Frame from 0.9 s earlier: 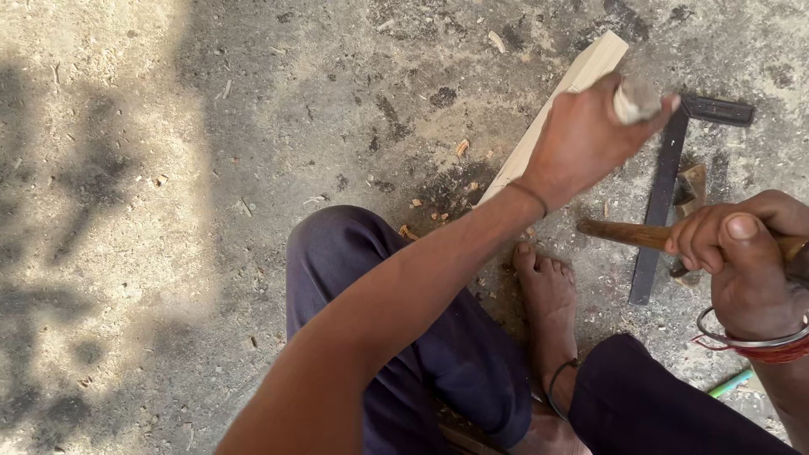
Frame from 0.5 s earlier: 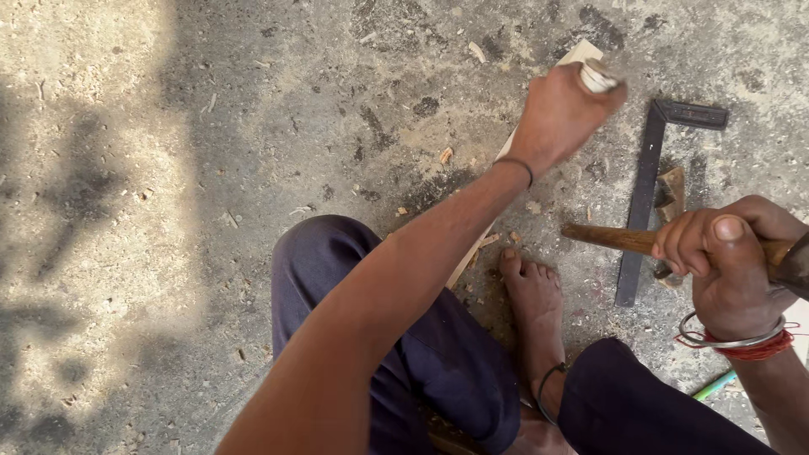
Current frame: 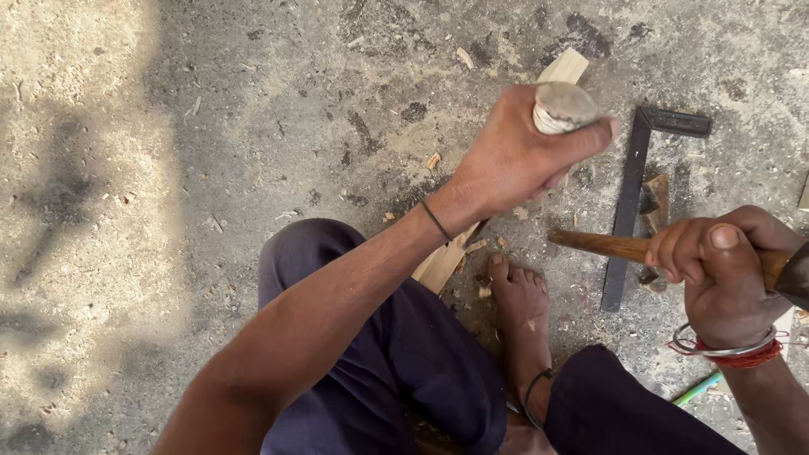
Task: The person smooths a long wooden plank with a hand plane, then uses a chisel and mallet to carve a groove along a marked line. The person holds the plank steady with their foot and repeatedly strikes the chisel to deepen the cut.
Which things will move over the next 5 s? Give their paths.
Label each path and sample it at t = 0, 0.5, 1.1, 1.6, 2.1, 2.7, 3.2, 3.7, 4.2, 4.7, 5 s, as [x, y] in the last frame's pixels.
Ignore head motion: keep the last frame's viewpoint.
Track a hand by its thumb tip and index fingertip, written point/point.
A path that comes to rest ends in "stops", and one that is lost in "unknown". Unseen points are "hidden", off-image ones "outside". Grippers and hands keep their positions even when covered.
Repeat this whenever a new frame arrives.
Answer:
chisel with pale wooden handle: [559, 111] [585, 143] [567, 184] [582, 171] [575, 162] [554, 187] [587, 91] [571, 106] [572, 142] [575, 158] [564, 166]
wooden-handled adze hammer: [714, 262] [708, 260] [715, 258] [736, 217] [733, 277] [658, 201] [715, 279] [699, 268] [693, 266] [736, 278] [755, 329]
left hand: [582, 149]/[570, 153] [594, 172]/[593, 132] [586, 218]/[585, 203] [596, 205]/[612, 151] [597, 197]/[598, 161] [576, 220]/[572, 191] [604, 113]/[592, 110] [611, 145]/[602, 129] [612, 181]/[594, 121] [587, 191]/[584, 144] [581, 202]/[583, 173]
right hand: [721, 227]/[708, 254] [713, 226]/[700, 249] [660, 250]/[661, 264] [675, 231]/[679, 256] [519, 260]/[527, 248] [628, 226]/[646, 264] [680, 237]/[678, 275] [686, 240]/[685, 270] [667, 243]/[663, 265] [500, 262]/[508, 245] [511, 256]/[516, 237]

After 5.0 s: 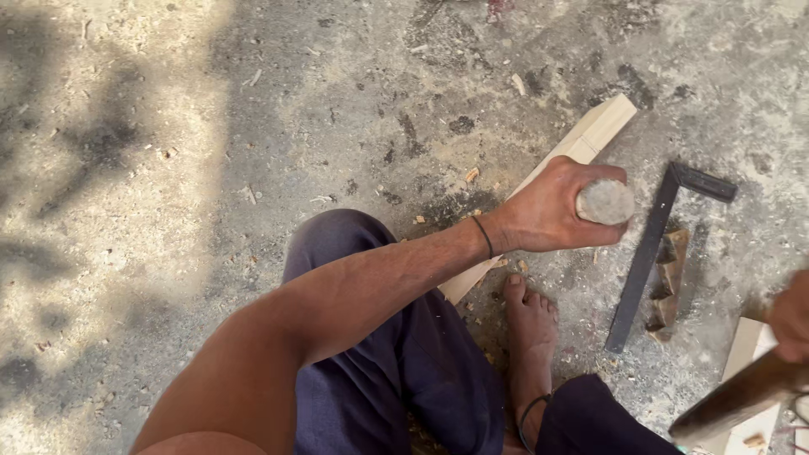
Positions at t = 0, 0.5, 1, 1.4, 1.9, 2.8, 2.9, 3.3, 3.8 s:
chisel with pale wooden handle: [603, 202] [554, 259] [604, 178] [586, 171] [609, 236] [577, 225] [574, 224] [637, 134] [588, 186]
wooden-handled adze hammer: [752, 389] [737, 266] [737, 334] [739, 335] [739, 330] [671, 264] [677, 272] [728, 325] [723, 331]
left hand: [615, 238]/[619, 212] [586, 287]/[582, 262] [615, 208]/[609, 184] [624, 203]/[612, 173] [627, 263]/[643, 213] [608, 264]/[621, 225] [599, 269]/[616, 229] [674, 147]/[651, 137] [629, 213]/[613, 201]
right hand: [525, 280]/[532, 263] [683, 260]/[680, 298] [720, 302]/[701, 329] [733, 303]/[712, 331] [725, 297]/[709, 332] [598, 294]/[596, 280] [621, 292]/[622, 282] [671, 276]/[669, 308] [702, 297]/[699, 330]

